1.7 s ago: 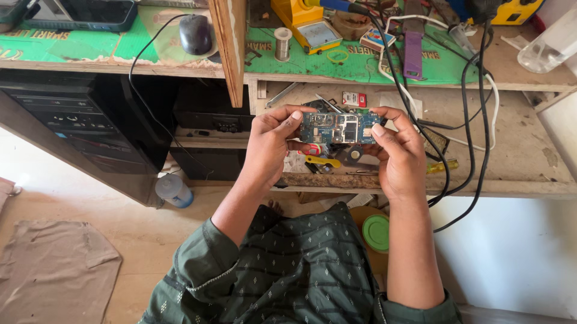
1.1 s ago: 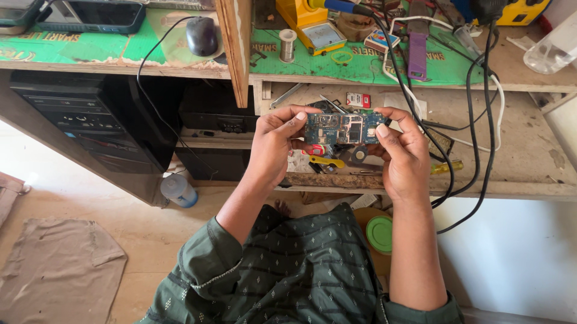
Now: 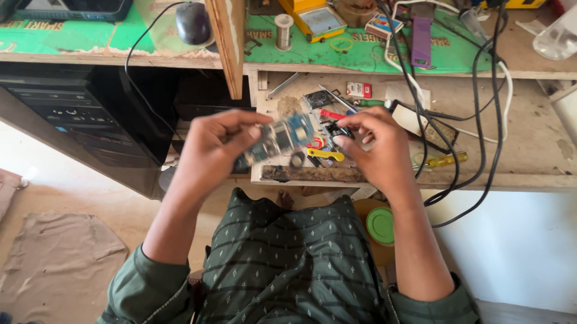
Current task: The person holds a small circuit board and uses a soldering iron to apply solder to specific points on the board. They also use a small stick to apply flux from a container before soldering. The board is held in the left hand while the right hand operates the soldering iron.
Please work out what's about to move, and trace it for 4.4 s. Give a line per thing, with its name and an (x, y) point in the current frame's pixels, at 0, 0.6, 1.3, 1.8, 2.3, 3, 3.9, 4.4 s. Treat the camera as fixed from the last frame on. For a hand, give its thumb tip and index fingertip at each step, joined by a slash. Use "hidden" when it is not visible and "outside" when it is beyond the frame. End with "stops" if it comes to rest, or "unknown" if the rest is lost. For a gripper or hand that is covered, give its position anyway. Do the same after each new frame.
blue phone circuit board: (278, 140) (320, 163) (321, 167) (317, 167) (317, 167) (323, 166) stops
blue and yellow soldering iron: hidden hidden hidden hidden hidden (554, 174) (450, 132) (447, 136)
left hand: (258, 132)/(269, 121) (310, 154)/(319, 144) (304, 153)/(308, 141) (279, 142)/(282, 135) (304, 171)/(299, 143) (326, 170)/(314, 144) (326, 186)/(315, 154) (326, 188)/(315, 157)
right hand: (339, 140)/(343, 126) (351, 137)/(349, 127) (374, 126)/(373, 114) (353, 11)/(357, 6) outside outside/(551, 162) (485, 140)/(458, 116) (453, 132)/(460, 132)

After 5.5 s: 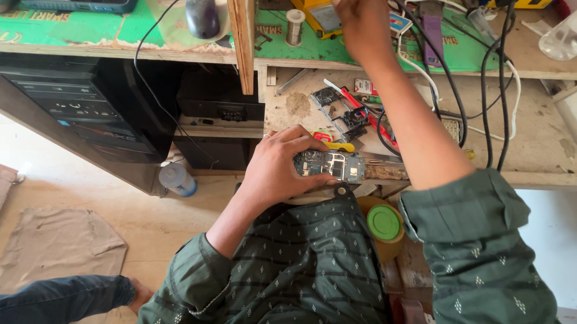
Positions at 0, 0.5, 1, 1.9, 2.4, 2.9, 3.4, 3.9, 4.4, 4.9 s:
round flux container: (366, 11) (366, 11) (366, 11) (366, 11) (366, 11) (366, 11) (373, 27) (332, 219) (313, 244) (307, 211)
metal tweezers: (347, 96) (347, 96) (347, 96) (377, 60) (392, 41) (363, 22) (377, 24) (378, 294) (468, 251) (381, 254)
left hand: (332, 183)/(320, 151) (331, 183)/(319, 151) (328, 182)/(319, 152) (328, 183)/(321, 149) (329, 185)/(322, 152) (331, 186)/(325, 153) (334, 182)/(324, 144) (303, 233)/(327, 182) (274, 215)/(332, 219) (271, 209)/(319, 178)

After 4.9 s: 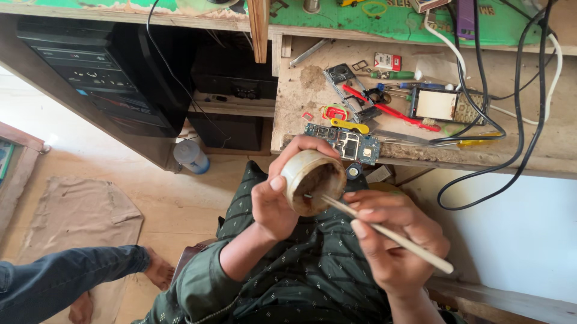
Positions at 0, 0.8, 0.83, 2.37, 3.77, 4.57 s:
round flux container: (313, 183) (321, 189) (321, 189) (404, 9) stops
metal tweezers: (388, 233) (379, 226) (379, 227) (458, 194) (391, 182) (391, 182)
left hand: (277, 181)/(330, 154) (288, 193)/(344, 169) (288, 192)/(343, 170) unknown
right hand: (359, 220)/(366, 212) (346, 217)/(351, 211) (346, 217)/(351, 211) (439, 182)/(446, 176) (376, 166)/(383, 166) (373, 163)/(379, 168)

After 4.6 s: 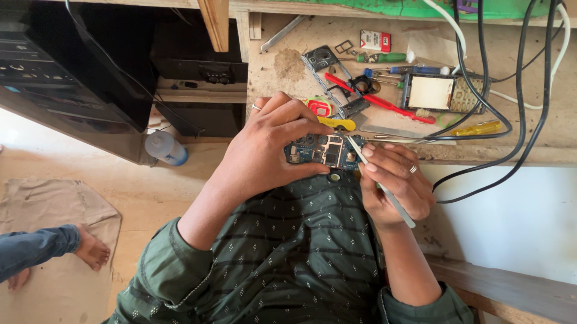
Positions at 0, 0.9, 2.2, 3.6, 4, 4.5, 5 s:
blue and yellow soldering iron: hidden hidden hidden hidden hidden (498, 183) (441, 148)
metal tweezers: (381, 182) (375, 180) (464, 186) (367, 79) stops
right hand: (361, 160)/(367, 166) (358, 159)/(365, 164) (430, 159)/(468, 153) unknown

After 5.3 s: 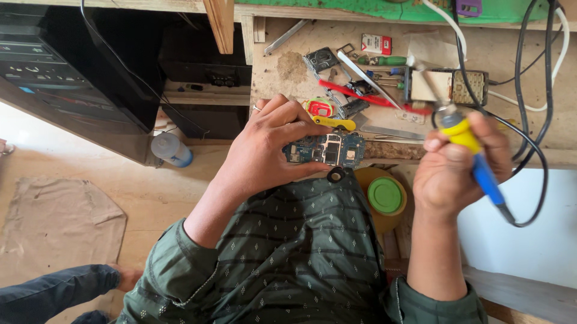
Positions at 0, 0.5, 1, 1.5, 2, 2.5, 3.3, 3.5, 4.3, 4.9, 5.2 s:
blue and yellow soldering iron: (467, 146) (454, 165) (432, 183) (428, 182) (429, 181) (429, 180) (428, 179) stops
right hand: (464, 148)/(472, 124) (457, 165)/(448, 148) (428, 179)/(421, 164) (420, 178)/(418, 164) (426, 176)/(420, 163) (428, 177)/(420, 162) (427, 174)/(418, 161) (426, 174)/(418, 161) (425, 173)/(417, 160) stops

